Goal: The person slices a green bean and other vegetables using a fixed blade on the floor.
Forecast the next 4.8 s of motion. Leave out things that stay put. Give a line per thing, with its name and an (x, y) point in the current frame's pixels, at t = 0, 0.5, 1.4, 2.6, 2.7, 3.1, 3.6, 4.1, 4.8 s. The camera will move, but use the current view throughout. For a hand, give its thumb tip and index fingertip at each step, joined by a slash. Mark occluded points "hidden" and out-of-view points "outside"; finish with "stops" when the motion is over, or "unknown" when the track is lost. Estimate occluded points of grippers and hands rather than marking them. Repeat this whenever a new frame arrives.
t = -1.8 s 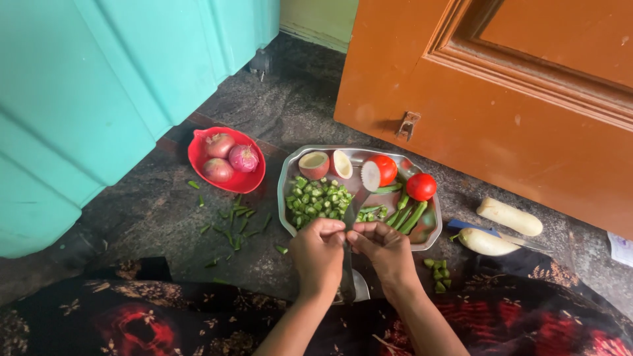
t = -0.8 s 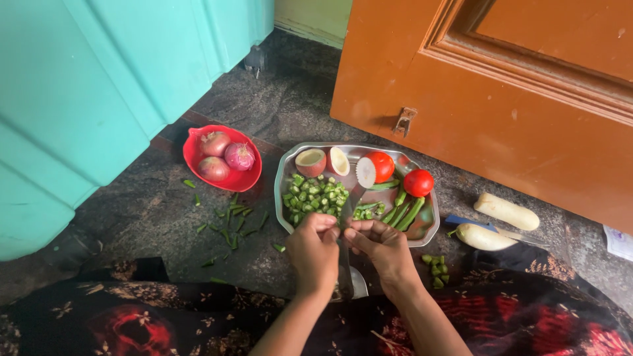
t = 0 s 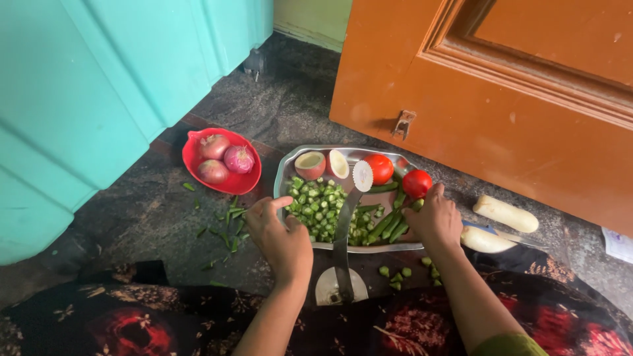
long green okra pod: (404, 225) (397, 224) (407, 225) (330, 282) (323, 268) (314, 262) (325, 258) (328, 255) (299, 222)
left hand: (290, 220)/(287, 202) (297, 222)/(298, 207) (311, 217)/(309, 215) (343, 268)/(330, 256) (340, 249)/(331, 244) (338, 238)/(330, 241) (339, 240)/(335, 240) (339, 244)/(334, 247) (324, 203)/(315, 199)
right hand: (409, 210)/(436, 198) (402, 214)/(434, 195) (414, 207)/(427, 193) (359, 237)/(359, 232) (356, 239)/(356, 234) (353, 237)/(352, 233) (353, 239)/(351, 233) (353, 236)/(350, 233) (373, 220)/(373, 219)

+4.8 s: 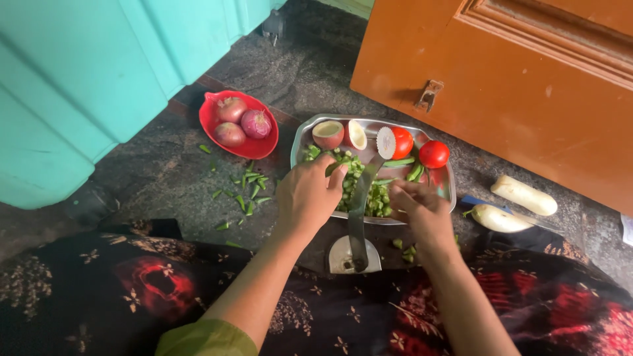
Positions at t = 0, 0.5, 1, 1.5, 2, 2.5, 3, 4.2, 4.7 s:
long green okra pod: (331, 169) (364, 187) (353, 190) (338, 173) (358, 200) (355, 194) (356, 197) (346, 190) (352, 207)
left hand: (344, 168)/(334, 165) (366, 188)/(361, 188) (357, 193)/(356, 191) (343, 174)/(339, 174) (359, 201)/(359, 197) (355, 199)/(353, 190) (355, 201)/(350, 195) (345, 191)/(343, 183) (355, 205)/(352, 207)
right hand: (392, 190)/(390, 190) (396, 177)/(379, 181) (372, 195)/(369, 190) (369, 186)/(368, 182) (382, 193)/(373, 193) (368, 197)/(368, 193) (386, 187)/(374, 187) (381, 188)/(379, 176) (363, 209)/(363, 201)

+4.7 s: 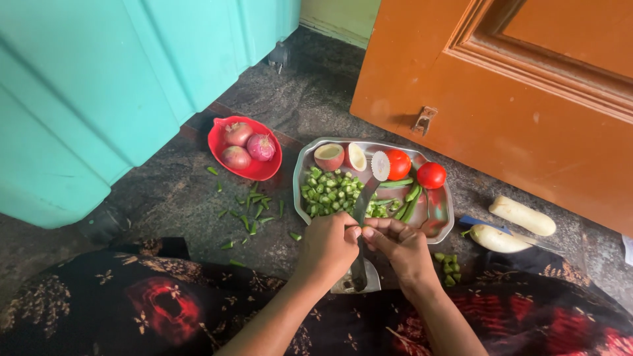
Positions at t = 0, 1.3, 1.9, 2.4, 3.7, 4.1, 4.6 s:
long green okra pod: (356, 229) (357, 226) (354, 213) (354, 228) (361, 224) (358, 230) (352, 218)
left hand: (359, 228)/(355, 229) (359, 228)/(360, 225) (352, 217)/(349, 207) (357, 230)/(356, 223) (362, 224)/(357, 227) (360, 233)/(355, 227) (347, 222)/(346, 212)
right hand: (367, 232)/(367, 223) (372, 227)/(370, 220) (381, 209)/(378, 199) (371, 231)/(368, 225) (377, 224)/(371, 217) (373, 233)/(370, 227) (385, 211)/(378, 205)

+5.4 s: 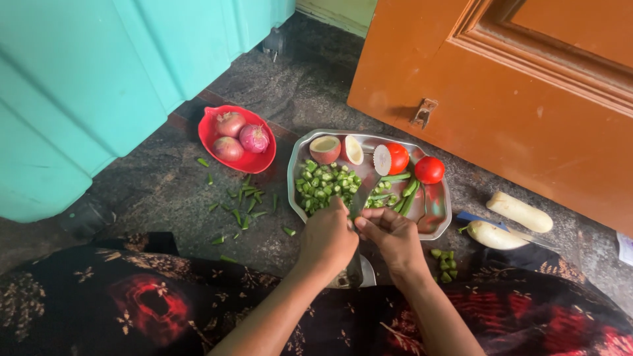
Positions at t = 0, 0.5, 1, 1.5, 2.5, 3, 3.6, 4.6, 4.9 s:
left hand: (348, 223)/(342, 213) (353, 215)/(350, 210) (357, 221)/(352, 223) (345, 217)/(346, 209) (352, 216)/(349, 208) (359, 227)/(353, 224) (349, 217)/(351, 209) (342, 215)/(344, 208) (355, 221)/(357, 218)
right hand: (360, 222)/(360, 215) (380, 209)/(373, 199) (364, 227)/(363, 220) (378, 209)/(372, 199) (382, 205)/(370, 201) (367, 227)/(362, 220) (379, 207)/(373, 200) (370, 210)/(364, 204) (374, 215)/(370, 209)

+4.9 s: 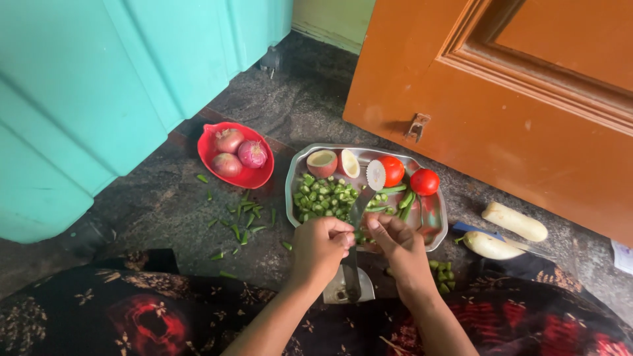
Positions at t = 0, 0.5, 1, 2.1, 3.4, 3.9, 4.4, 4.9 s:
green okra pod: (376, 209) (376, 209) (376, 209) (376, 209) (376, 209) (379, 206) (373, 205) (368, 235)
left hand: (352, 234)/(353, 230) (354, 238)/(355, 235) (358, 236)/(355, 232) (355, 227)/(359, 224) (288, 209)/(289, 191) (301, 209)/(302, 195) (353, 201)/(365, 220) (364, 236)/(367, 228)
right hand: (371, 227)/(367, 221) (364, 239)/(362, 237) (377, 219)/(370, 214) (366, 233)/(364, 227) (399, 212)/(384, 203) (395, 206)/(395, 201) (385, 234)/(391, 228) (381, 238)/(374, 227)

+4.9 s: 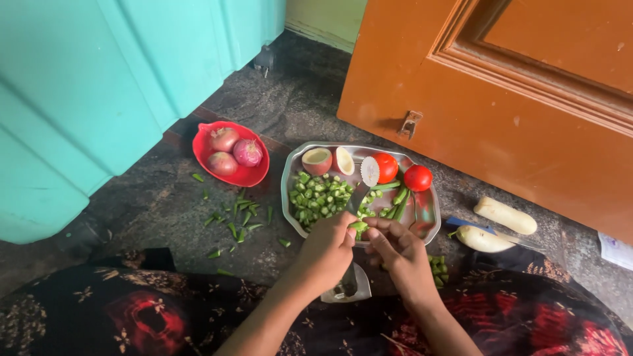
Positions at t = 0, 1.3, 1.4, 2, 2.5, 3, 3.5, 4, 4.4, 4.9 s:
green okra pod: (357, 227) (342, 241) (341, 241) (338, 229) (342, 234) (342, 234) (337, 227) (338, 228) (345, 229) (333, 215)
left hand: (354, 229)/(357, 221) (339, 244)/(339, 236) (336, 244)/(336, 233) (334, 228)/(331, 224) (337, 235)/(335, 228) (340, 237)/(336, 230) (330, 222)/(327, 216) (337, 228)/(336, 220) (342, 233)/(340, 226) (328, 218)/(325, 208)
right hand: (372, 232)/(365, 221) (355, 245)/(352, 240) (351, 243)/(348, 241) (416, 244)/(417, 239) (353, 240)/(346, 236) (351, 237)/(350, 236) (351, 227)/(348, 222) (362, 221)/(356, 221) (352, 233)/(351, 233) (364, 214)/(358, 208)

